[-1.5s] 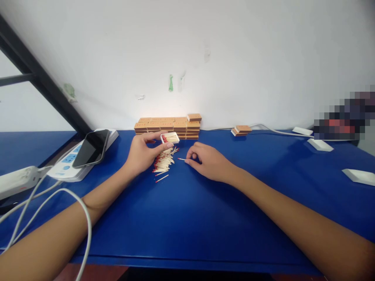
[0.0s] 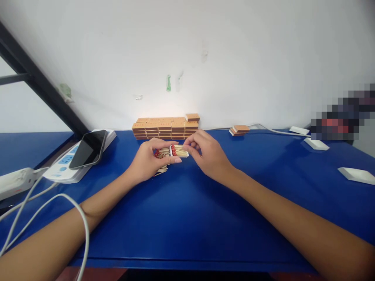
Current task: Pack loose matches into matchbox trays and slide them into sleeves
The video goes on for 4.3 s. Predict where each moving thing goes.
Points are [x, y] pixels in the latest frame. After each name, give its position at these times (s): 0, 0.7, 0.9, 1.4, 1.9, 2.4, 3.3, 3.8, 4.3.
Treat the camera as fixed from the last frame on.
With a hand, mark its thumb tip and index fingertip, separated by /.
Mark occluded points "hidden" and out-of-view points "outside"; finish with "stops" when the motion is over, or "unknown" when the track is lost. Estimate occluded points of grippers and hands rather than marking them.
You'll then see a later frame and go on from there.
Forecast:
white matchbox tray: [179, 151] [167, 138] [167, 137] [167, 138] [168, 139] [172, 145] [177, 150] [168, 139] [168, 139]
small bunch of matches: hidden [159, 174] [160, 174] [159, 179] [160, 180] [177, 148] [177, 150] hidden hidden
left hand: [183, 159]/[179, 145] [172, 142]/[168, 133] [172, 142]/[167, 133] [170, 143]/[167, 133] [171, 145]/[167, 134] [176, 152]/[172, 139] [181, 157]/[178, 144] [172, 144]/[167, 135] [171, 144]/[167, 135]
right hand: [186, 145]/[187, 149] [166, 171]/[168, 173] [168, 169]/[170, 173] [165, 175]/[164, 176] [166, 175]/[168, 179] [186, 146]/[186, 150] [183, 150]/[181, 155] [165, 172]/[167, 173] [165, 172]/[168, 175]

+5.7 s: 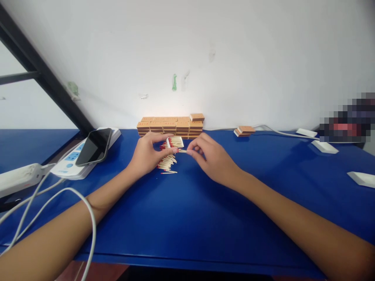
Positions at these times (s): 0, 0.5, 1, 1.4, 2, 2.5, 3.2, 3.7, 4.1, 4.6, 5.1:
white matchbox tray: [175, 142] [182, 149] [177, 141] [177, 142] [180, 144] [180, 145] [179, 141] [181, 144] [180, 146] [178, 149] [175, 149]
orange matchbox sleeve: [246, 129] [246, 129] [246, 129] [246, 129] [246, 129] [245, 128] [197, 142] [197, 142] [191, 146] [188, 148] [186, 147]
left hand: [179, 150]/[174, 136] [186, 158]/[183, 143] [181, 148]/[177, 137] [183, 149]/[177, 137] [183, 152]/[179, 140] [183, 151]/[178, 139] [183, 148]/[178, 136] [182, 152]/[182, 140] [186, 156]/[185, 142] [189, 160]/[187, 143] [179, 132]/[196, 145]
right hand: [188, 151]/[189, 154] [190, 148]/[189, 151] [185, 155]/[184, 159] [188, 152]/[181, 151] [201, 139]/[194, 140] [248, 134]/[242, 129] [200, 152]/[195, 139] [199, 151]/[194, 138] [190, 156]/[189, 140] [187, 159]/[185, 143] [182, 156]/[184, 140]

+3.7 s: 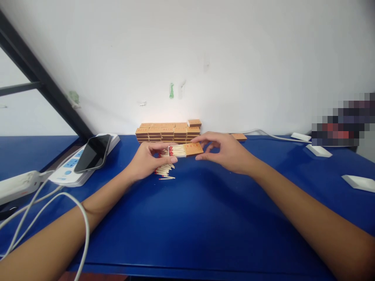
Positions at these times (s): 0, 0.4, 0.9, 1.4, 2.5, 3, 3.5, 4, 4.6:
white matchbox tray: [178, 151] [177, 152] [175, 156] [171, 156] hidden hidden hidden hidden hidden
orange matchbox sleeve: [193, 148] [187, 152] [184, 155] [181, 154] [180, 125] stops
white matchbox tray: [319, 151] [319, 151] [319, 151] [319, 151] [319, 151] hidden hidden hidden [183, 149]
left hand: [179, 159]/[179, 147] [182, 163]/[181, 148] [186, 167]/[183, 150] [175, 140]/[192, 152] [155, 130]/[158, 136] [169, 144]/[168, 144] [172, 150]/[174, 145] [173, 150]/[175, 144] [179, 160]/[179, 146]
right hand: [195, 157]/[191, 144] [186, 162]/[185, 147] [183, 166]/[182, 150] [178, 162]/[180, 147] [178, 132]/[176, 124] [254, 119]/[253, 122] [286, 132]/[288, 135] unknown

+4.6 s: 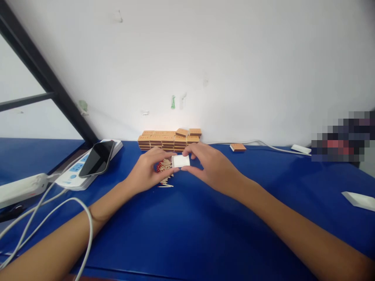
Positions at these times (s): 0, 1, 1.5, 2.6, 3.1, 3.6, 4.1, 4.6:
white matchbox tray: [181, 161] [179, 167] [176, 161] [159, 147] [166, 151] [167, 154] [169, 156] [172, 159]
small bunch of matches: hidden hidden hidden [182, 168] [181, 169] [188, 170] [191, 173] [197, 178]
left hand: [178, 170]/[178, 156] [180, 174]/[181, 160] [179, 169]/[178, 156] [165, 153]/[164, 146] [170, 158]/[167, 148] [171, 160]/[168, 150] [173, 162]/[171, 152] [175, 165]/[174, 153]
right hand: [186, 167]/[185, 159] [193, 162]/[194, 166] [191, 162]/[187, 163] [187, 165]/[189, 168] [187, 168]/[188, 171] [191, 169]/[193, 174] [191, 169]/[193, 171] [194, 171]/[200, 176]

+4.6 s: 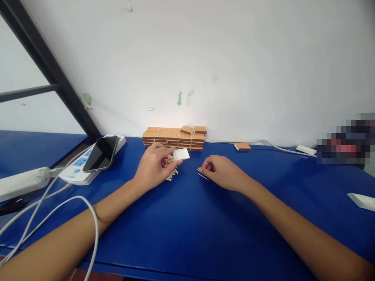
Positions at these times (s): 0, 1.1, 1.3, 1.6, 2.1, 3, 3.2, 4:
white matchbox tray: [181, 155] [185, 160] [191, 165] [189, 162] [174, 146] [190, 166] [190, 167] [174, 146]
small bunch of matches: [202, 175] [201, 172] [193, 165] hidden hidden hidden hidden hidden
small bunch of matches: hidden hidden hidden hidden [166, 177] [192, 167] [191, 169] hidden
left hand: [181, 161]/[180, 149] [185, 168]/[185, 155] [190, 175]/[191, 159] [188, 171]/[188, 156] [174, 152]/[171, 145] [188, 174]/[188, 159] [190, 176]/[191, 161] [174, 151]/[172, 143]
right hand: [199, 168]/[205, 173] [204, 170]/[206, 174] [199, 163]/[199, 167] [196, 163]/[195, 166] [175, 174]/[178, 172] [200, 166]/[201, 169] [199, 166]/[199, 170] [180, 170]/[180, 171]

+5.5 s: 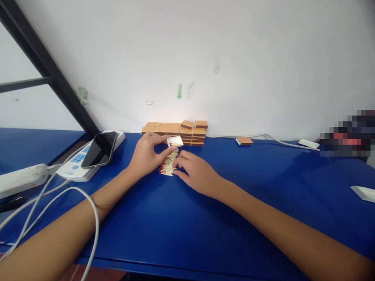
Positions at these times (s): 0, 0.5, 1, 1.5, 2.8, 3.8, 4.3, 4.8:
white matchbox tray: [175, 141] [175, 144] [185, 154] [175, 139] [184, 153] [173, 141] [175, 143] [179, 147]
small bunch of matches: hidden [179, 164] [186, 154] hidden hidden hidden hidden hidden
small bunch of matches: hidden hidden hidden [176, 162] [184, 155] hidden hidden hidden
small bunch of matches: hidden hidden hidden hidden hidden [164, 174] [165, 177] [181, 151]
left hand: [175, 147]/[173, 140] [176, 150]/[174, 142] [184, 162]/[183, 149] [175, 145]/[173, 139] [184, 159]/[183, 149] [174, 146]/[172, 139] [175, 147]/[172, 140] [179, 153]/[177, 144]
right hand: [176, 170]/[175, 170] [186, 162]/[186, 166] [193, 153]/[192, 155] [183, 161]/[182, 163] [193, 150]/[192, 154] [171, 172]/[171, 175] [172, 174]/[174, 177] [189, 150]/[189, 154]

